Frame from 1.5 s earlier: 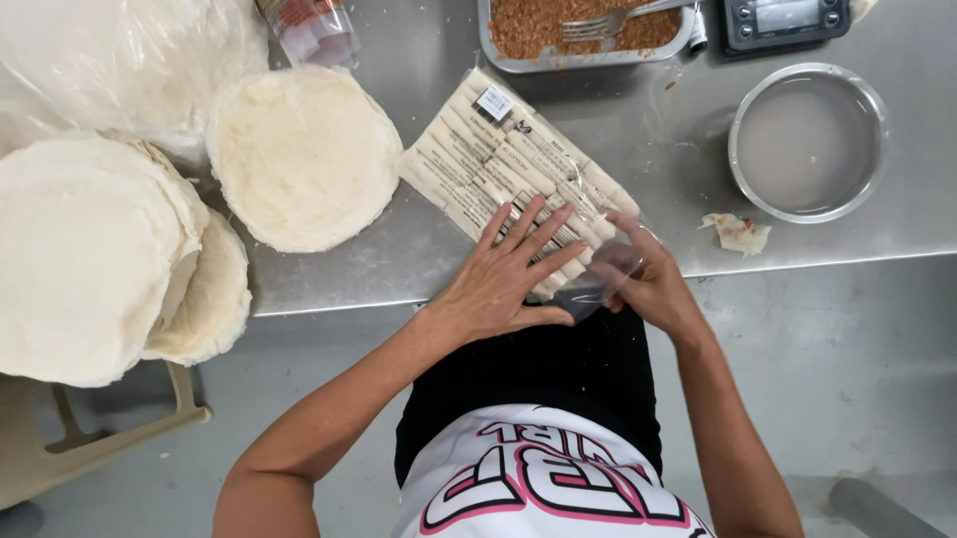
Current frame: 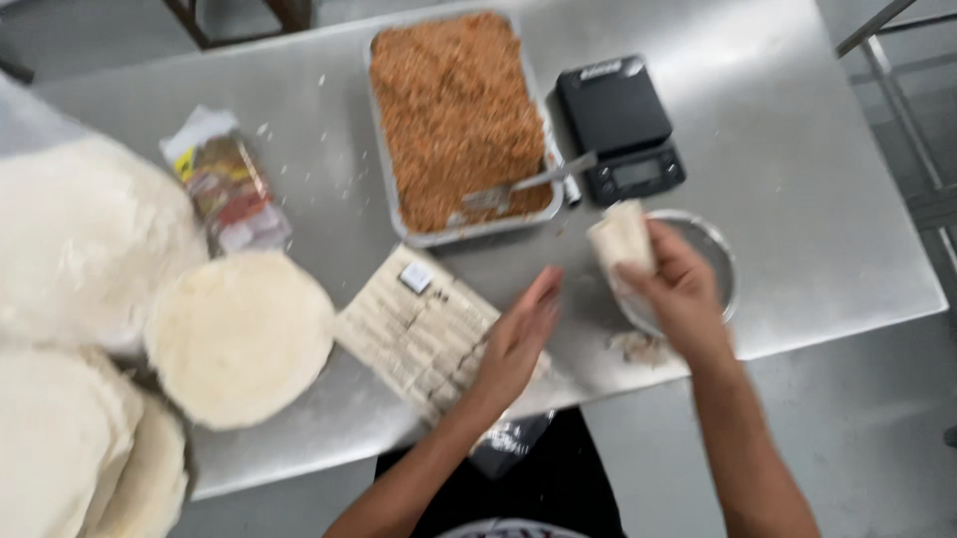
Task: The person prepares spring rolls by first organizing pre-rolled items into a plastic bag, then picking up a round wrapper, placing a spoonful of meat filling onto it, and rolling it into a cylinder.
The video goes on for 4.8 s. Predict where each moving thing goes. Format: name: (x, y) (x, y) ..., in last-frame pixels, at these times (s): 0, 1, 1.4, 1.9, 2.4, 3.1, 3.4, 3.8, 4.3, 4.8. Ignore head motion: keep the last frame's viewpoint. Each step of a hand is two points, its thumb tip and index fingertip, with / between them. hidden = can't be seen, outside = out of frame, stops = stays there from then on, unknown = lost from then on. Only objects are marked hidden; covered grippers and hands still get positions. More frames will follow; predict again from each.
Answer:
clear printed bag of spring rolls: (441, 347) (441, 347) (441, 347) (436, 353) (433, 355) (434, 360) (425, 362) (423, 365) (438, 377) (452, 367)
pair of spring rolls: (624, 247) (578, 311) (452, 333) (424, 413) (434, 420) (436, 414) (457, 406) (492, 402) (664, 304) (732, 238)
left hand: (548, 313)/(548, 268) (535, 300)/(553, 274) (439, 318)/(444, 280) (419, 395)/(431, 364) (430, 403)/(442, 370) (435, 397)/(446, 367) (454, 387)/(465, 354) (486, 387)/(488, 365) (384, 303)/(382, 260) (387, 316)/(369, 302)
right hand: (621, 266)/(634, 220) (607, 331)/(617, 292) (572, 386)/(568, 339) (504, 433)/(529, 384) (513, 424)/(525, 363) (502, 449)/(490, 364) (486, 454)/(479, 384) (571, 424)/(571, 383) (688, 311)/(679, 283) (747, 240)/(746, 217)

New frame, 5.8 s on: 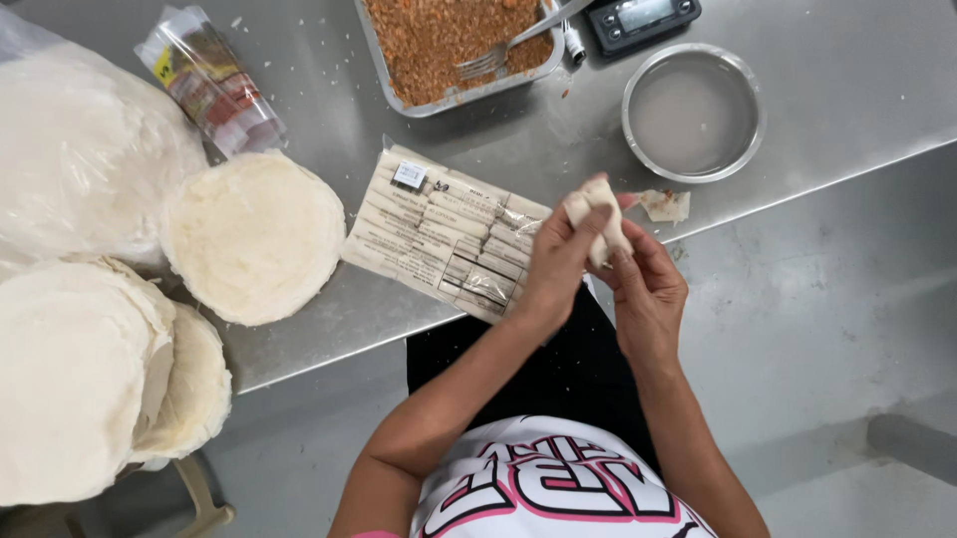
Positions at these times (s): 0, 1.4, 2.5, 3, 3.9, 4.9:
pair of spring rolls: (598, 223) (461, 267) (559, 249) (662, 289) (599, 267) hidden
left hand: (609, 204)/(610, 177) (444, 251)/(459, 224) (543, 237)/(544, 209) (420, 137)/(449, 107) (583, 225)/(594, 214) (637, 215)/(650, 200)
right hand: (621, 248)/(628, 220) (543, 313)/(525, 224) (611, 276)/(617, 236) (685, 295)/(674, 270) (607, 282)/(617, 256) (602, 271)/(606, 256)

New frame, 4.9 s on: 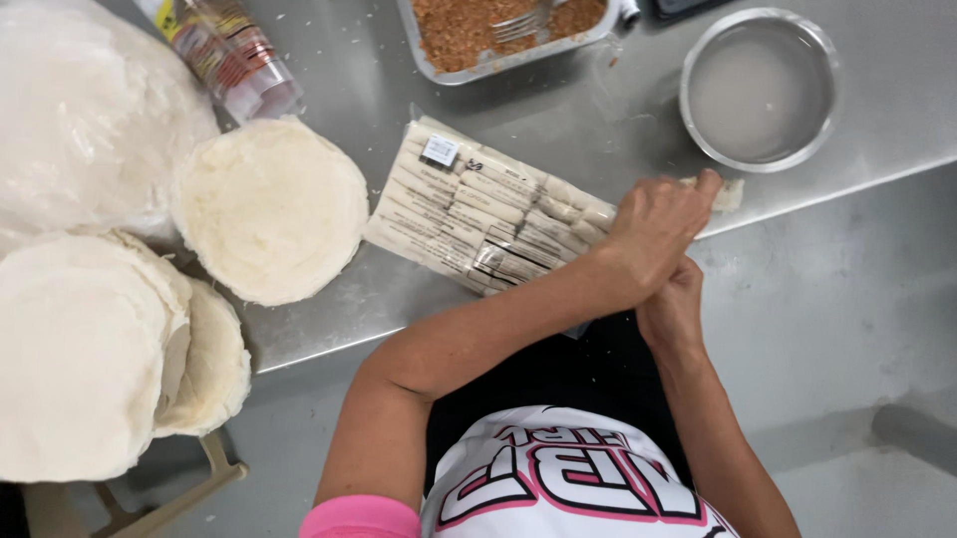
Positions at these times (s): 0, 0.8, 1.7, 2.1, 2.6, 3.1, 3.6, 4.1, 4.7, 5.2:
clear printed bag of spring rolls: (493, 217) (502, 211) (487, 202) (501, 192) (507, 210) (504, 216) (486, 213) (430, 379) (362, 405) (349, 439)
left hand: (683, 199)/(700, 183) (670, 188)/(693, 158) (633, 160)/(648, 106) (611, 241)/(616, 176) (553, 153)/(558, 82) (597, 236)/(593, 167) (637, 181)/(643, 183) (308, 57)/outside (360, 227)/(373, 118) (364, 260)/(336, 129)
right hand: (635, 256)/(641, 240) (618, 250)/(616, 238) (640, 226)/(635, 219) (598, 247)/(592, 231) (629, 244)/(621, 212) (597, 280)/(581, 256) (569, 302)/(561, 308) (631, 328)/(629, 303) (429, 300)/(395, 231) (472, 310)/(472, 240)

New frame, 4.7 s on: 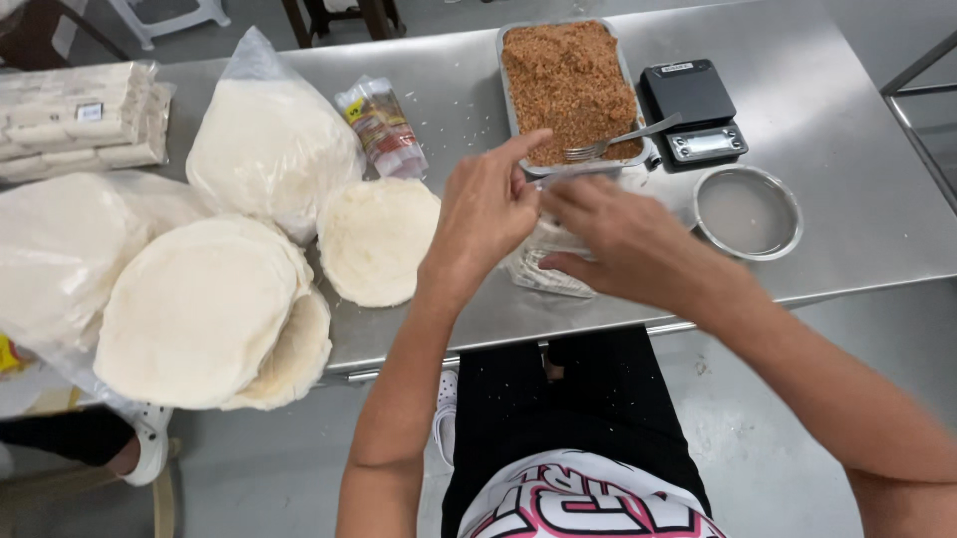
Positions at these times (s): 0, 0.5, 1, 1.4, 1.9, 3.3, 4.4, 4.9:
clear printed bag of spring rolls: (553, 247) (570, 239) (706, 178) outside (800, 50) (780, 49) stops
stack of round wrappers: (381, 241) (381, 241) (381, 241) (381, 241) (381, 241) (429, 212) (618, 233) (554, 252)
left hand: (524, 197)/(552, 138) (531, 208)/(545, 130) (527, 201)/(510, 161) (556, 316)/(561, 312) unknown
right hand: (548, 261)/(540, 207) (575, 273)/(587, 219) (759, 153)/(796, 191) outside (845, 91)/(835, 100) (454, 241)/(443, 219) (626, 273)/(639, 234) (578, 266)/(564, 261)

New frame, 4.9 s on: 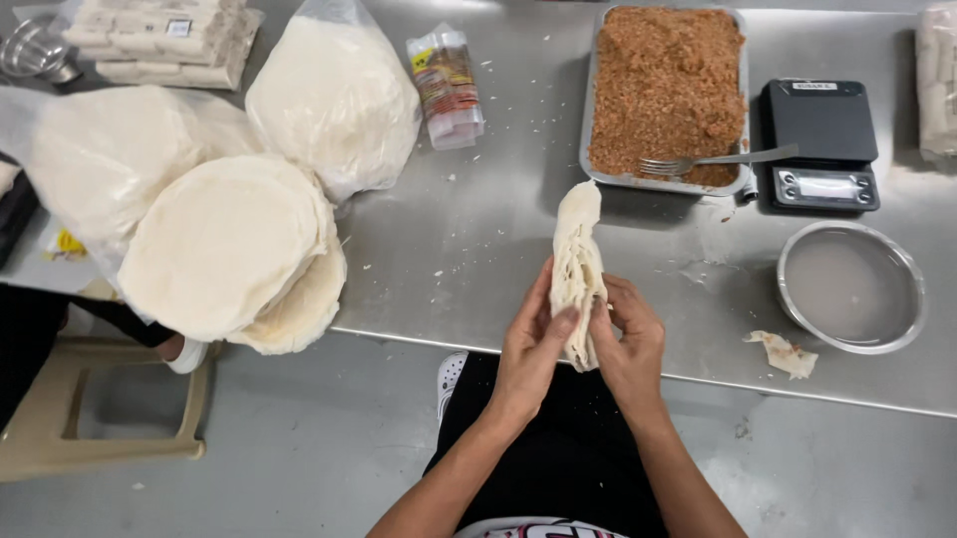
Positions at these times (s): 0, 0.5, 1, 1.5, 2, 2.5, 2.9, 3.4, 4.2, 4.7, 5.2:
stack of round wrappers: (577, 273) (575, 277) (583, 286) (582, 288) (587, 283) (435, 225) (401, 227) stops
thin stack of round wrappers: hidden hidden hidden hidden hidden (785, 238) (587, 300) (623, 331) (571, 294) (581, 293) (576, 308)
left hand: (574, 310)/(549, 259) (535, 303)/(549, 274) (543, 301)/(545, 286) (550, 309)/(543, 276) (552, 293)/(537, 261) (388, 237)/(374, 215) (552, 335)/(570, 300) (555, 381)/(559, 333) (509, 289)/(549, 276) (553, 323)/(545, 289) (527, 289)/(526, 284)
right hand: (601, 297)/(587, 286) (570, 301)/(584, 264) (602, 296)/(585, 297) (596, 326)/(599, 297) (629, 264)/(619, 271) (884, 252)/(865, 216) (672, 301)/(661, 268) (694, 285)/(681, 281) (535, 348)/(546, 334) (574, 325)/(571, 310) (648, 293)/(632, 284)

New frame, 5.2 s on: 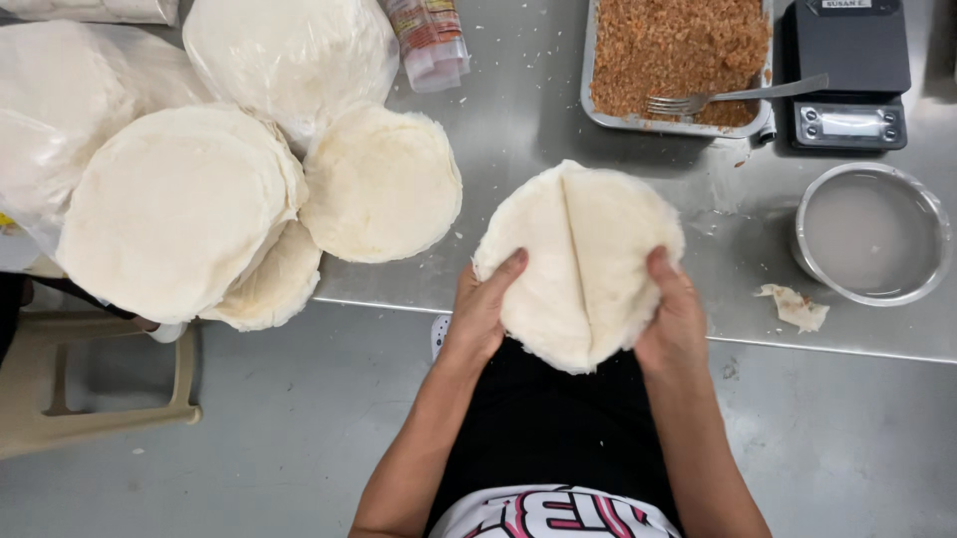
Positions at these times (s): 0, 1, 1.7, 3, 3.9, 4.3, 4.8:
thin stack of round wrappers: (580, 265) (596, 248) (597, 239) (601, 238) (573, 272) (571, 270) (410, 230)
single torn wrapper: hidden hidden hidden hidden hidden (583, 234) (662, 232)
left hand: (527, 247)/(524, 241) (540, 283)/(546, 261) (554, 293)/(532, 250) (545, 280)/(540, 236) (532, 257)/(548, 228) (537, 232)/(548, 220) (361, 206)/(355, 198)
right hand: (658, 246)/(639, 235) (548, 300)/(555, 289) (565, 289)/(569, 280) (590, 244)/(584, 235) (583, 254)/(578, 230) (561, 234)/(577, 217) (703, 204)/(707, 207)

